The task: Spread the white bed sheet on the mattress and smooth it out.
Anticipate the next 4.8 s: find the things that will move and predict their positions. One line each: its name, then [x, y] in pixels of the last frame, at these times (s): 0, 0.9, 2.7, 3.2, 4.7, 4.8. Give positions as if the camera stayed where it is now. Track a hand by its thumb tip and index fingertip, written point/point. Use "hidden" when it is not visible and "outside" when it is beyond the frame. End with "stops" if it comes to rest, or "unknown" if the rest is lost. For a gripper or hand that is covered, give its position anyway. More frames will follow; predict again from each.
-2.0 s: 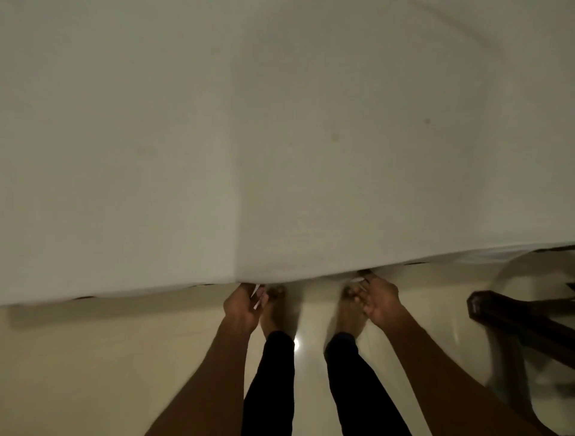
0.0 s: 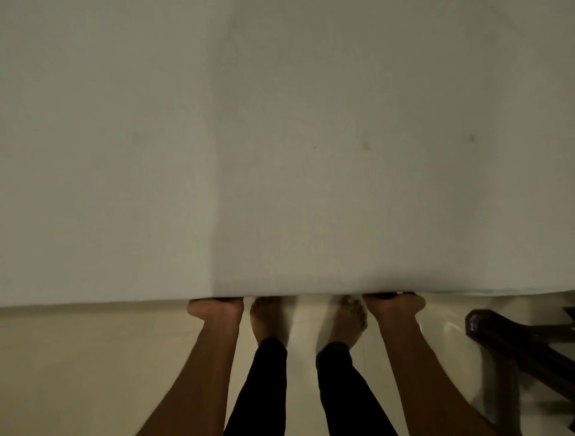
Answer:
white bed sheet: [180, 99] [204, 93] [354, 80] [354, 56] stops
left hand: [196, 283]/[204, 255] [198, 284]/[209, 283] [568, 221]/outside [569, 117]/[563, 116] outside outside/[573, 8]
right hand: [404, 282]/[395, 267] [412, 285]/[401, 276] outside outside outside outside

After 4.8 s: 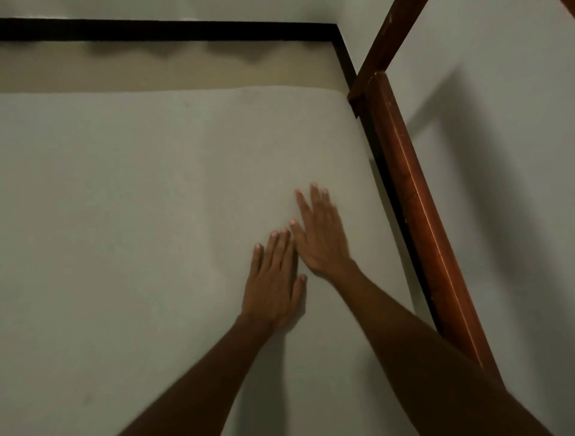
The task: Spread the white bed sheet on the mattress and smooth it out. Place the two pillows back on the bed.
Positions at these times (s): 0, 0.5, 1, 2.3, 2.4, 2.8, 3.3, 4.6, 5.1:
white bed sheet: [126, 261] [147, 255] [149, 262] outside stops
left hand: [301, 274]/[289, 238] [313, 268]/[295, 234] [352, 376]/[348, 329] outside unknown
right hand: [295, 218]/[304, 188] [384, 203]/[391, 201] [415, 337]/[436, 327] outside unknown

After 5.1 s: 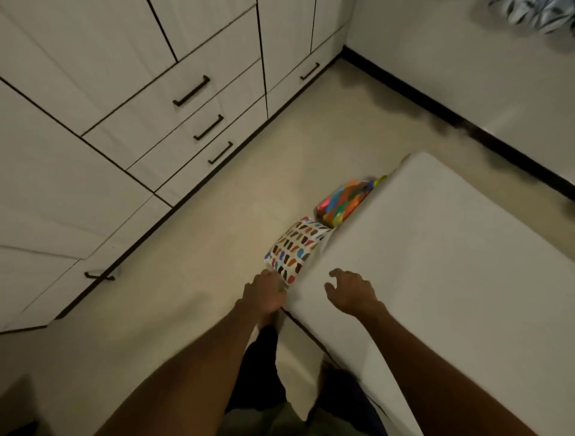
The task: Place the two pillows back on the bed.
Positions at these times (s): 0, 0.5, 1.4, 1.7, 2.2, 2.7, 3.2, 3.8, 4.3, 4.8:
white leaf-patterned pillow: [296, 251] [296, 251] [291, 233] [279, 230] [276, 210] [380, 240] outside outside outside outside
left hand: [285, 290]/[280, 278] [286, 258]/[282, 264] [285, 236]/[281, 239] [270, 233]/[269, 235] [257, 226]/[261, 224] [332, 259]/[332, 244] outside/[491, 415] outside outside outside
right hand: [326, 283]/[333, 274] [298, 248]/[303, 244] [298, 261]/[305, 262] [295, 254]/[301, 254] [335, 175]/[349, 180] [438, 245]/[458, 263] outside outside outside outside

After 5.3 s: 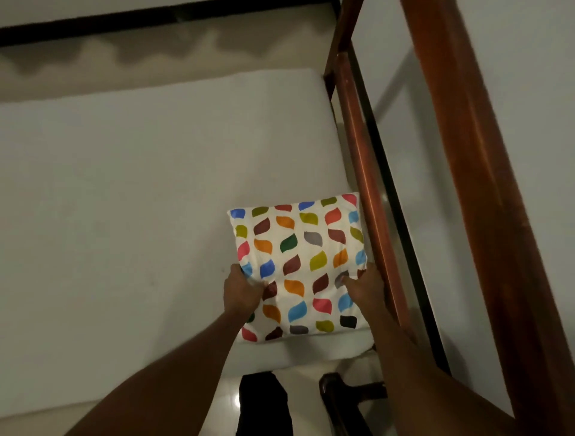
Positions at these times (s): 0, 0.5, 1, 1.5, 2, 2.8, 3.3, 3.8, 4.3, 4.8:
white leaf-patterned pillow: [299, 267] [302, 266] [314, 252] stops
left hand: [272, 276]/[251, 270] [272, 288]/[253, 276] [126, 364]/[121, 320] outside unknown
right hand: [338, 272]/[355, 269] [328, 279]/[342, 261] [172, 349]/[193, 305] outside unknown

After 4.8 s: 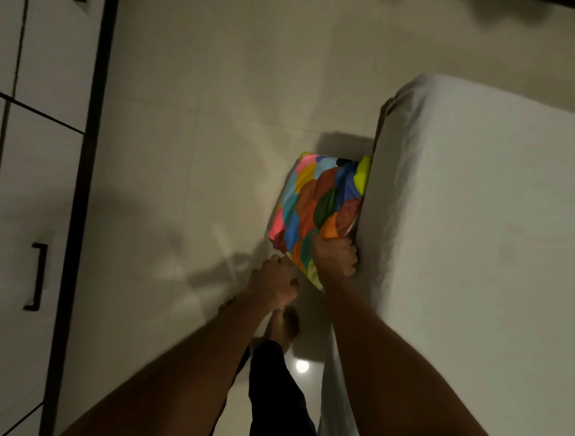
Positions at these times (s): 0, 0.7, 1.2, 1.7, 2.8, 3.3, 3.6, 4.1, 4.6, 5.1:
multicolored scallop-patterned pillow: [319, 211] [288, 226] [329, 313] outside outside outside outside outside outside outside
left hand: [297, 279]/[289, 263] [252, 276]/[253, 283] outside/[131, 389] unknown
right hand: [314, 227]/[323, 231] [302, 245]/[319, 231] unknown

